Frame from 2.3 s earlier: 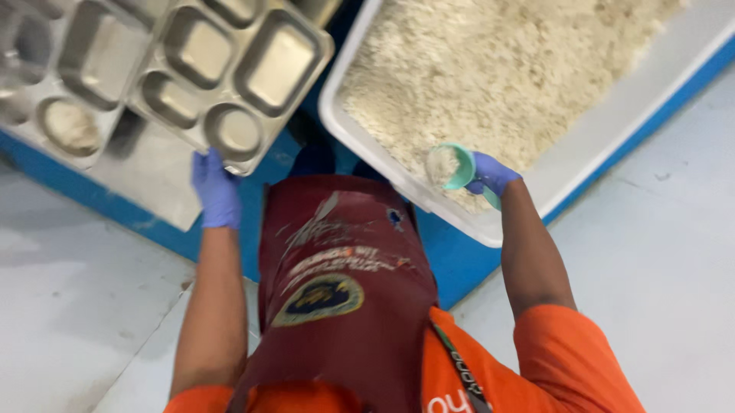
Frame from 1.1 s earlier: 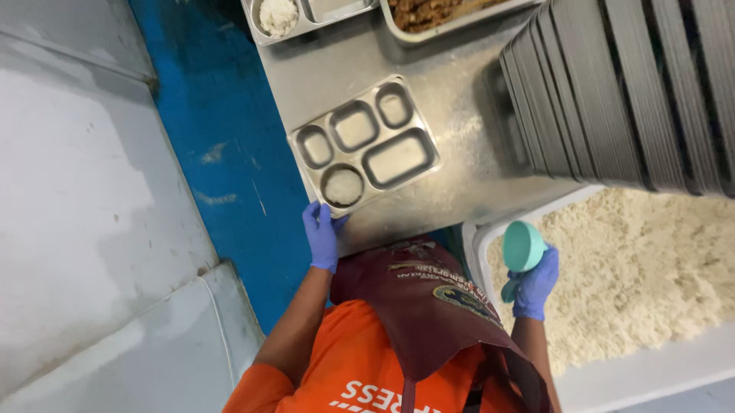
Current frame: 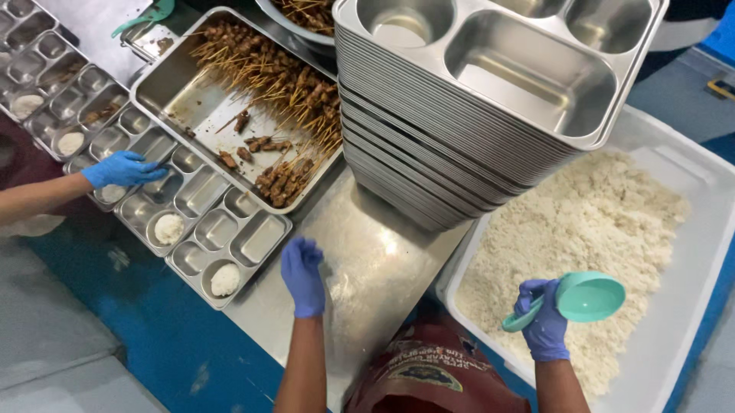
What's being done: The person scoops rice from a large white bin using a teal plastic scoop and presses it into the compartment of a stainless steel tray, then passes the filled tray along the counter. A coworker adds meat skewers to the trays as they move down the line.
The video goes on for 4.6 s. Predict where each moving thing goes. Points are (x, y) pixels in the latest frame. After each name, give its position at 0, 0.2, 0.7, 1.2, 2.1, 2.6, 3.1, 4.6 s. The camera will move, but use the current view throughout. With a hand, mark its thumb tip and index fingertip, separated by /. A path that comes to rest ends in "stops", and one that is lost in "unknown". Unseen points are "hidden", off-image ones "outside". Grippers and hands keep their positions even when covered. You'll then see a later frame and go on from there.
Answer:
teal plastic scoop: (586, 297) (652, 230) (659, 155) (623, 194) (444, 233) (563, 316) (570, 335) (566, 355)
short stack of steel trays: hidden hidden (496, 51) (504, 84) (363, 305) (360, 293) (371, 262) (371, 262)
steel compartment tray: (511, 40) (511, 40) (486, 37) (484, 86) (368, 300) (361, 290) (373, 263) (373, 263)
left hand: (294, 247)/(302, 241) (286, 82)/(311, 77) outside (320, 57)/(338, 30) (329, 348)/(314, 335) (325, 335)/(312, 316) (341, 305)/(310, 294) (318, 337)/(293, 335)
right hand: (549, 279)/(533, 278) (586, 221)/(581, 173) (599, 137)/(608, 85) (587, 138)/(591, 81) (430, 264)/(415, 245) (525, 312)/(519, 309) (578, 346)/(580, 338) (570, 358)/(575, 368)

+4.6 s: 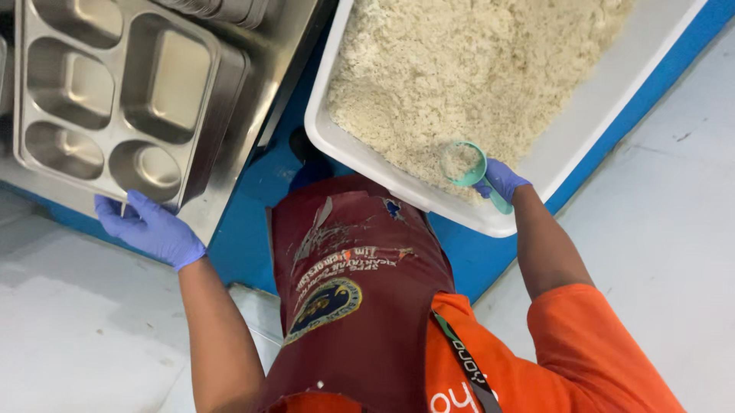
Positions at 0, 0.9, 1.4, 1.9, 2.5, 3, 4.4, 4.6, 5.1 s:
teal plastic scoop: (465, 165) (152, 146) (377, 86) (254, 160) (274, 150) (276, 150) (434, 168) (413, 156) (405, 183)
steel compartment tray: (117, 98) (112, 84) (107, 88) (14, 187) (43, 178) (40, 175) outside stops
left hand: (135, 196)/(106, 196) (174, 194)/(186, 175) (140, 163)/(166, 141) (49, 244)/(75, 220) (74, 238)/(98, 217) (66, 226)/(90, 213) (61, 179)/(82, 158) (82, 209)/(90, 188) (79, 236)/(106, 216)
right hand: (469, 168)/(471, 179) (159, 111)/(160, 90) (392, 39)/(367, 47) (228, 113)/(228, 110) (248, 102)/(247, 108) (249, 102)/(247, 107) (447, 160)/(458, 163) (422, 150)/(431, 152) (406, 161)/(413, 169)

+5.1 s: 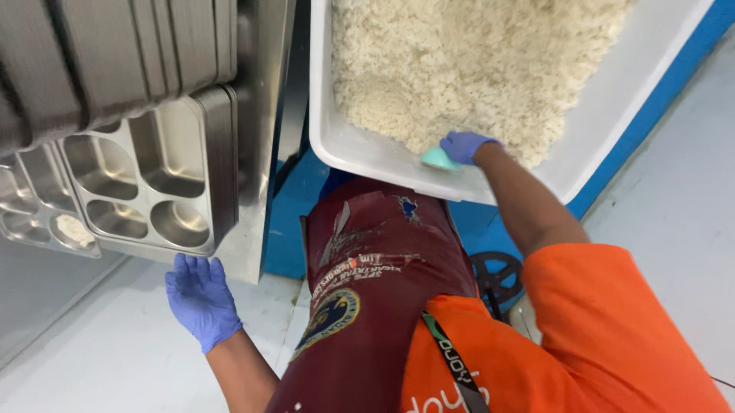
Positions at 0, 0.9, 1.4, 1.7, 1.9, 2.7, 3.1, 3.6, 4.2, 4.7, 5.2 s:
teal plastic scoop: (439, 158) (179, 202) (361, 122) (278, 190) (273, 191) (396, 151) (466, 122) (450, 158) (381, 124) (184, 152) (327, 163)
steel compartment tray: (136, 174) (128, 161) (132, 246) (155, 218) (141, 209) (101, 191) (63, 198) stops
steel compartment tray: hidden hidden (140, 159) (140, 159) (140, 159) (140, 159) (140, 159) (140, 159) (134, 169) (147, 153) (177, 279)
left hand: (164, 276)/(181, 254) (181, 215)/(189, 176) (170, 287)/(179, 263) (172, 268)/(183, 254) (158, 262)/(170, 249) (139, 249)/(153, 234) (183, 239)/(171, 223) (181, 269)/(189, 251) (166, 241)/(170, 205) (183, 208)/(191, 179) (191, 316)/(204, 294)
right hand: (434, 136)/(446, 142) (161, 175)/(170, 154) (333, 89)/(325, 88) (247, 160)/(236, 142) (243, 159)/(234, 144) (415, 119)/(399, 132) (482, 110)/(495, 110) (449, 137)/(455, 140) (376, 113)/(369, 126) (188, 135)/(182, 114) (297, 132)/(281, 107)

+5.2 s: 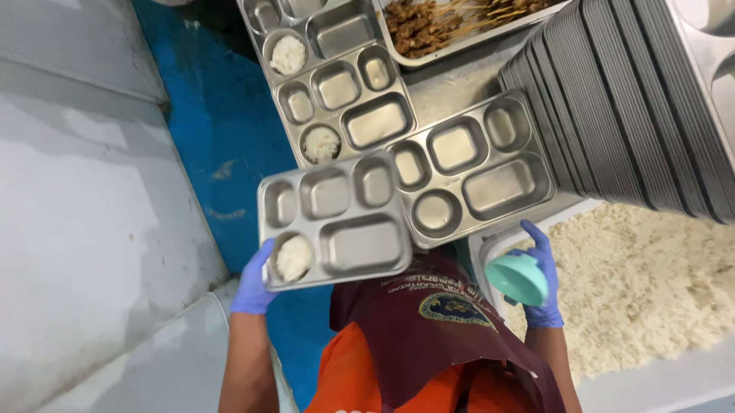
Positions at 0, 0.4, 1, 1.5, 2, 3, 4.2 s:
teal plastic scoop: (517, 279) (481, 251) (476, 256) (482, 265) (483, 266) (527, 307) (519, 348)
steel compartment tray: (334, 220) (328, 215) (330, 210) (330, 196) (326, 166) (343, 110) (343, 110)
steel compartment tray: (469, 170) (469, 170) (469, 170) (469, 170) (469, 170) (469, 170) (453, 183)
left hand: (271, 240)/(292, 235) (272, 230)/(285, 227) (276, 222)/(291, 221) (280, 210)/(294, 207) (278, 179)/(290, 177) (286, 169)/(286, 167) (363, 225)/(371, 214)
right hand: (530, 251)/(524, 227) (501, 227)/(494, 209) (486, 223)/(478, 217) (493, 232)/(484, 228) (494, 234)/(484, 228) (557, 313)/(546, 307) (533, 336)/(523, 351)

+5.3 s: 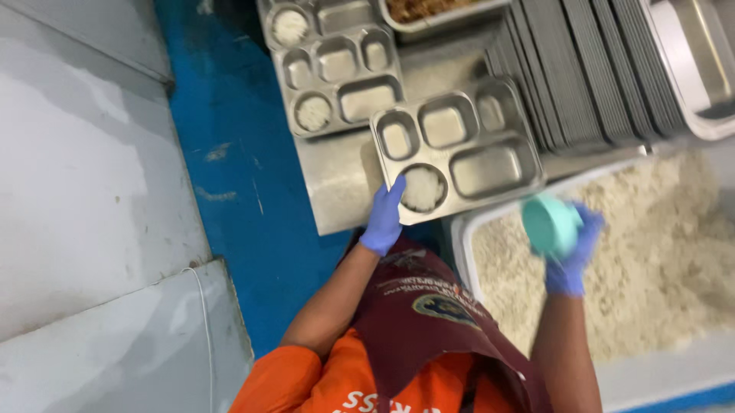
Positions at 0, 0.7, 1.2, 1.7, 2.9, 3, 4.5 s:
teal plastic scoop: (550, 225) (462, 238) (461, 232) (456, 233) (494, 304) (485, 301) (456, 177)
steel compartment tray: (456, 149) (313, 184) (317, 165) (312, 117) (331, 76) stops
left hand: (396, 179)/(403, 171) (260, 198)/(276, 200) (265, 179)/(280, 180) (260, 134)/(273, 133) (352, 211)/(345, 191) (357, 213)/(349, 194) (398, 178)/(412, 171)
right hand: (591, 216)/(564, 205) (480, 212)/(462, 219) (482, 206)/(465, 214) (479, 206)/(459, 217) (508, 307)/(509, 312) (499, 303)/(499, 309) (498, 172)/(494, 164)

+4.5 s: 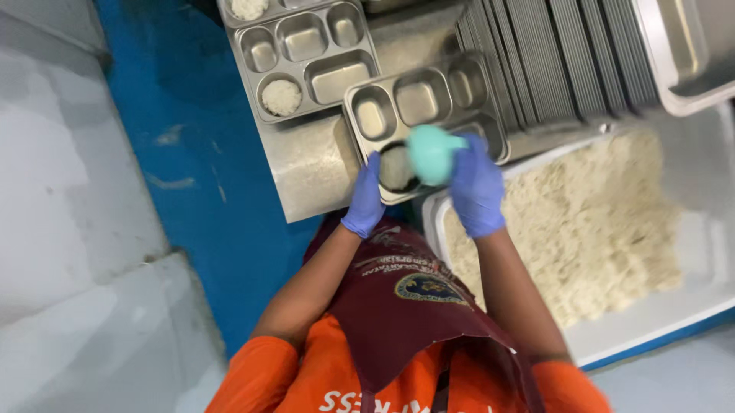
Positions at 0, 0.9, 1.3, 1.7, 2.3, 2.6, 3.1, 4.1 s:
teal plastic scoop: (432, 155) (445, 213) (447, 210) (443, 211) (427, 217) (468, 257) (479, 317) (471, 310)
steel compartment tray: (424, 126) (287, 174) (291, 161) (284, 135) (279, 78) (301, 66) (291, 48) (289, 55)
left hand: (375, 157)/(387, 150) (233, 194)/(252, 192) (240, 178)/(257, 178) (229, 151)/(245, 153) (221, 102)/(229, 103) (234, 93)/(232, 95) (243, 103)/(253, 107) (248, 103)/(263, 102)
right hand: (472, 150)/(468, 141) (458, 187)/(445, 167) (458, 179)/(444, 167) (454, 182)/(443, 168) (455, 188)/(440, 177) (502, 244)/(484, 235) (501, 322)/(487, 327) (490, 306)/(475, 319)

